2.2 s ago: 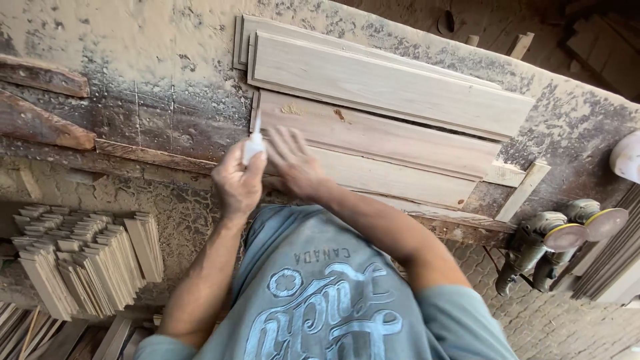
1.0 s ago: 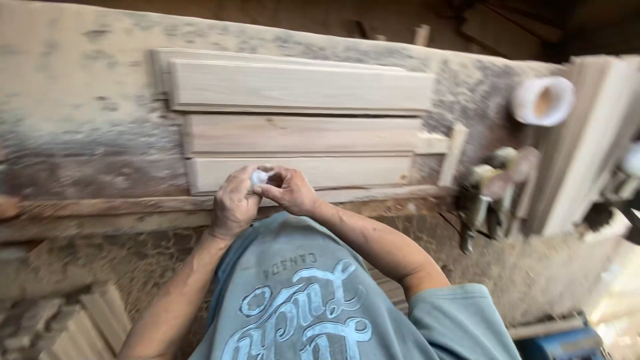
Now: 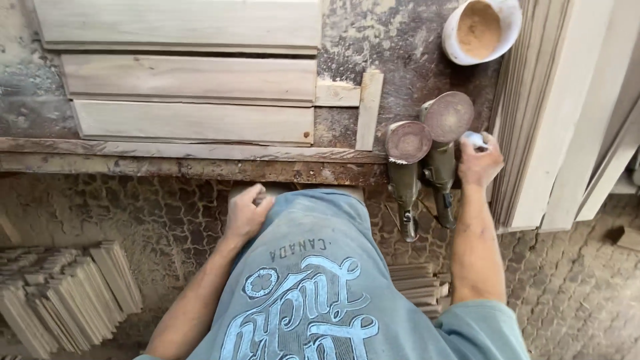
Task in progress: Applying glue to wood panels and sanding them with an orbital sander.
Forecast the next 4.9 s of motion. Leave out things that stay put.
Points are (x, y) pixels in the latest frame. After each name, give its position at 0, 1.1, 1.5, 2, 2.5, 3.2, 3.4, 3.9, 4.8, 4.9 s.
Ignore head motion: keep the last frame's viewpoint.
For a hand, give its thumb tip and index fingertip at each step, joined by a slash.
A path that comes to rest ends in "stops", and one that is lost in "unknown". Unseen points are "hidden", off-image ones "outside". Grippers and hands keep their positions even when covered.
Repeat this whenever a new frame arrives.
olive sander with yellow-rimmed disc: (404, 175) (339, 193) (175, 173) (168, 205) (233, 168) (282, 173) (261, 170) (210, 167) (210, 177) (215, 180)
pale wood panel with small knot: (195, 122) (175, 127) (193, 123) stops
left hand: (272, 203)/(266, 196) (220, 152)/(206, 156) (200, 244)/(202, 233) (187, 264)/(198, 269) (229, 220)/(237, 238) (260, 221)/(256, 237) (250, 223)/(247, 240) (194, 219)/(198, 227) (193, 238)/(193, 224) (195, 235)/(201, 214)
right hand: (462, 139)/(481, 134) (310, 199)/(334, 190) (139, 204)/(156, 171) (162, 216)/(159, 199) (211, 189)/(226, 176) (252, 187)/(268, 174) (239, 190)/(254, 173) (192, 189)/(200, 176) (184, 195)/(195, 179) (180, 201)/(196, 185)

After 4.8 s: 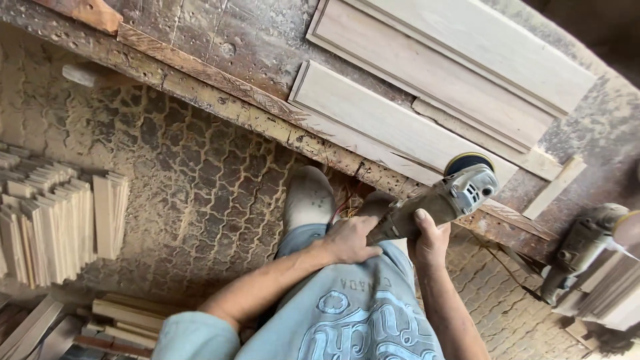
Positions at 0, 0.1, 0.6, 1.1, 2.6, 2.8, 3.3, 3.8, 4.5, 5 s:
small white glue bottle: (612, 244) (612, 244) (612, 244) (612, 244) (558, 359) (502, 334) (527, 290) (505, 276) (406, 242) (240, 160)
olive sander with yellow-rimmed disc: (440, 202) (455, 209) (488, 190) (479, 173) (483, 183) stops
pale wood panel with small knot: (400, 128) (400, 128) (400, 128) (400, 128) (400, 128) (400, 128) (400, 128) (400, 128) (400, 128) (385, 122)
left hand: (377, 249)/(370, 231) (378, 246)/(383, 225) (398, 237)/(401, 217) (332, 186)/(316, 180) (449, 312)/(448, 297) (484, 345)/(486, 325) (527, 301)/(528, 282) (513, 287)/(507, 275) (414, 246)/(409, 248) (252, 163)/(244, 162)
right hand: (419, 213)/(428, 200) (425, 221)/(442, 211) (458, 203)/(485, 205) (484, 202)/(515, 184) (548, 355)/(559, 349) (494, 336)/(504, 329) outside outside outside/(628, 208) (340, 109)/(335, 104)

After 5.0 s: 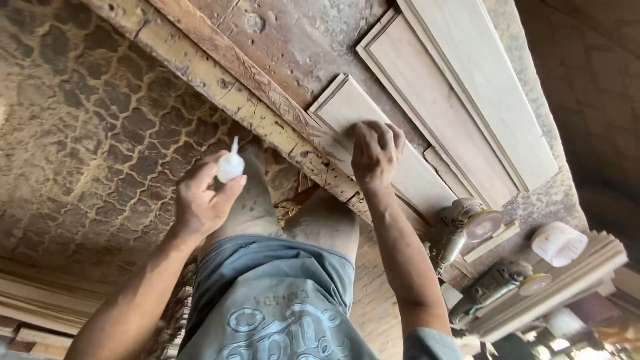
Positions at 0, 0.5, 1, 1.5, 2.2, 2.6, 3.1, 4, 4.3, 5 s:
small white glue bottle: (230, 166) (265, 132) (306, 121) (307, 121) (308, 126) (299, 109) (292, 114) (318, 132) (324, 145) (340, 187)
pale wood panel with small knot: (392, 155) (381, 138) (381, 149) stops
left hand: (246, 174)/(234, 170) (272, 148)/(264, 144) (312, 134)/(294, 144) (313, 133)/(295, 148) (312, 138)/(295, 150) (306, 121)/(287, 134) (301, 126)/(282, 139) (322, 142)/(307, 152) (329, 154)/(311, 163) (339, 196)/(333, 192)
right hand: (357, 131)/(355, 125) (306, 160)/(356, 124) (359, 173)/(411, 147) (367, 176)/(418, 150) (367, 173)/(417, 148) (367, 173)/(417, 149) (367, 174)/(418, 149) stops

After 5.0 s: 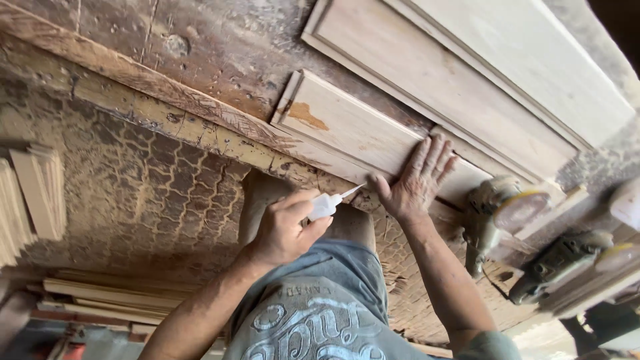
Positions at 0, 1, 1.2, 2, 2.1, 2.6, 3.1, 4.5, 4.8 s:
small white glue bottle: (324, 206) (491, 302) (550, 263) (554, 246) stops
olive sander with yellow-rimmed disc: (488, 220) (488, 220) (488, 220) (482, 208) (492, 218) (425, 290) (391, 241) (335, 189) (388, 204)
pale wood panel with small knot: (385, 142) (401, 153) (401, 153) (401, 153) (404, 152) (444, 174) (457, 184) stops
left hand: (328, 214)/(321, 210) (427, 310)/(426, 286) (423, 300)/(417, 269) (338, 174)/(310, 156) (352, 149)/(304, 120) (397, 189)/(370, 166) (366, 331)/(363, 311) (334, 261)/(327, 270) (357, 264)/(340, 269)
right hand: (367, 170)/(428, 137) (485, 294)/(491, 295) (545, 256)/(554, 262) (480, 237)/(499, 224) (482, 259)/(500, 238) (414, 325)/(429, 297) (395, 332)/(419, 276) (331, 238)/(335, 206) (365, 239)/(365, 220)

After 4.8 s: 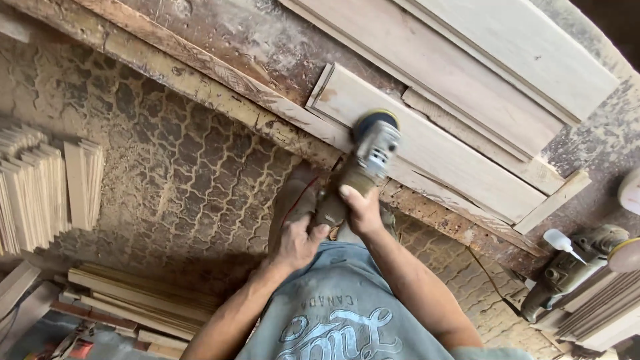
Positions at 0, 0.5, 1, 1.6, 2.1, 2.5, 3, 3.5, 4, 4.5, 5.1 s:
olive sander with yellow-rimmed disc: (363, 170) (381, 190) (480, 244) (318, 146) (331, 141) (491, 223) (397, 192) (391, 193) (527, 271) (604, 306) (517, 294)
pale wood panel with small knot: (425, 145) (425, 145) (425, 145) (425, 145) (425, 145) (425, 145) (425, 145) (425, 145) (425, 145) (425, 145) (445, 168)
left hand: (329, 225)/(316, 235) (357, 244)/(341, 252) (438, 278)/(409, 271) (310, 212)/(309, 237) (315, 206)/(318, 233) (456, 266)/(428, 264) (367, 246)/(348, 247) (363, 247)/(343, 253) (455, 295)/(445, 273) (488, 294)/(466, 258) (399, 143)/(393, 135)
right hand: (332, 189)/(335, 175) (359, 212)/(368, 193) (464, 250)/(464, 235) (297, 174)/(314, 146) (313, 170)/(327, 145) (471, 233)/(466, 219) (373, 213)/(375, 194) (370, 214)/(370, 196) (517, 278)/(513, 264) (575, 333)/(584, 270) (490, 306)/(491, 258)

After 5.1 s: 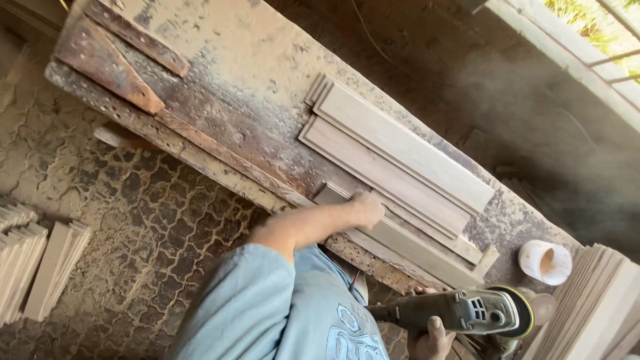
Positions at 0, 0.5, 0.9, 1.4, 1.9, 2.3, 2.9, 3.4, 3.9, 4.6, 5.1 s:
olive sander with yellow-rimmed disc: (450, 312) (439, 288) (444, 301) (426, 350) outside outside (424, 351) (427, 349) (436, 321) (437, 283) (334, 230)
pale wood panel with small knot: (400, 238) (244, 100) (142, 55) (156, 85) (172, 121) (189, 157) stops
plain pale wood panel: (402, 146) (402, 146) (402, 146) (397, 143) (400, 169) (367, 229) (392, 237) (392, 220) (386, 218) (398, 233) (398, 233)
left hand: (369, 222)/(365, 216) (209, 152)/(203, 149) (146, 84)/(132, 79) (366, 144)/(365, 124) (370, 160)/(349, 147) (347, 218)/(329, 210) (354, 203)/(350, 190) (355, 222)/(350, 207) (367, 241)/(368, 218) (398, 339)/(396, 318) (324, 287)/(313, 294)
right hand: (435, 320)/(433, 292) (426, 286)/(432, 267) (431, 303)/(438, 288) (404, 343)/(427, 332) (411, 356)/(425, 348) (414, 352)/(426, 346) (413, 342)/(423, 337) (413, 337)/(426, 335) (425, 318)/(433, 308) (435, 290)/(429, 275) (321, 244)/(324, 233)

